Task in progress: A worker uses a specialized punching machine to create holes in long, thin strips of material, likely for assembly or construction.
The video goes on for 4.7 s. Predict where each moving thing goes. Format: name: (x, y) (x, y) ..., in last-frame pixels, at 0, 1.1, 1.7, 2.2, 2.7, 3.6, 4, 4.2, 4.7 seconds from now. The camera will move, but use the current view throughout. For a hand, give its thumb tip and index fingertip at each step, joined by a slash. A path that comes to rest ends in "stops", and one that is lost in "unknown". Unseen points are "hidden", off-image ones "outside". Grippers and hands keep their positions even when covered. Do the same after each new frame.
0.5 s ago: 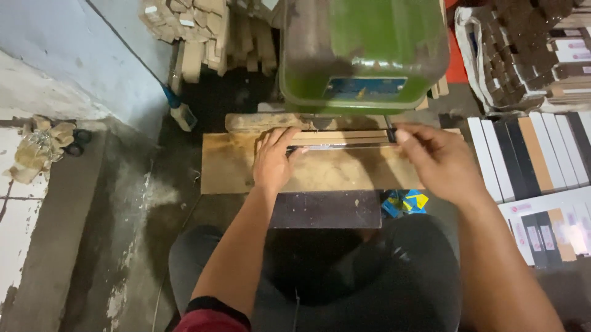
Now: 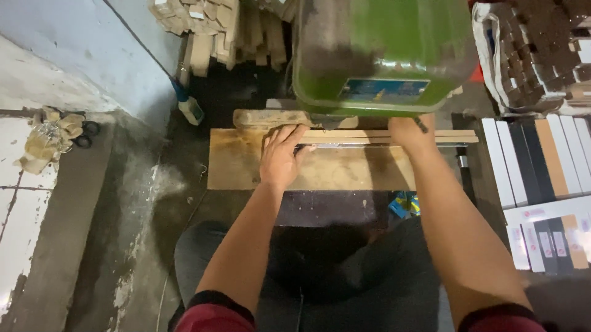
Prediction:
bundle of long wooden strips: (386, 137) (384, 133) (381, 132) (384, 132) (381, 131) (281, 142) (266, 138) stops
machine lever with black knob: (411, 129) (406, 135) (398, 136) (413, 125) (403, 134) stops
left hand: (309, 148)/(307, 127) (306, 142)/(303, 125) (304, 142)/(302, 124) (305, 141)/(302, 123) (306, 142)/(303, 125) (207, 153)/(189, 131) (304, 152)/(304, 125) (318, 149)/(315, 127) (318, 146)/(315, 127)
right hand: (385, 114)/(395, 124) (374, 148)/(370, 128) (402, 134)/(399, 139) (389, 116)/(397, 123) (462, 140)/(452, 116) (357, 159)/(352, 138) (343, 148)/(353, 128) (342, 148)/(357, 129) (366, 146)/(372, 133)

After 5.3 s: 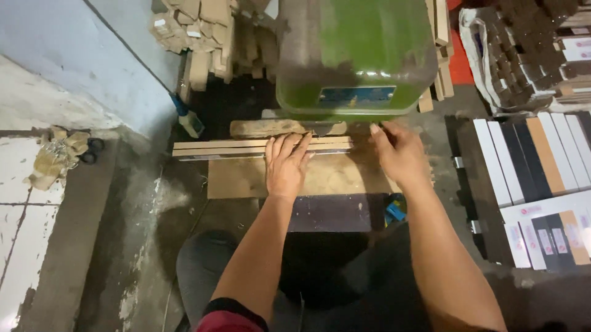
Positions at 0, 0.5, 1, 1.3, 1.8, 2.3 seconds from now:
machine lever with black knob: (385, 132) (397, 128) (392, 141) (390, 141) (397, 129) (387, 130)
right hand: (374, 126)/(375, 132) (366, 108)/(372, 113) (395, 139)/(386, 151) (392, 139)/(385, 150) (370, 123)/(373, 131) (380, 130)/(380, 132)

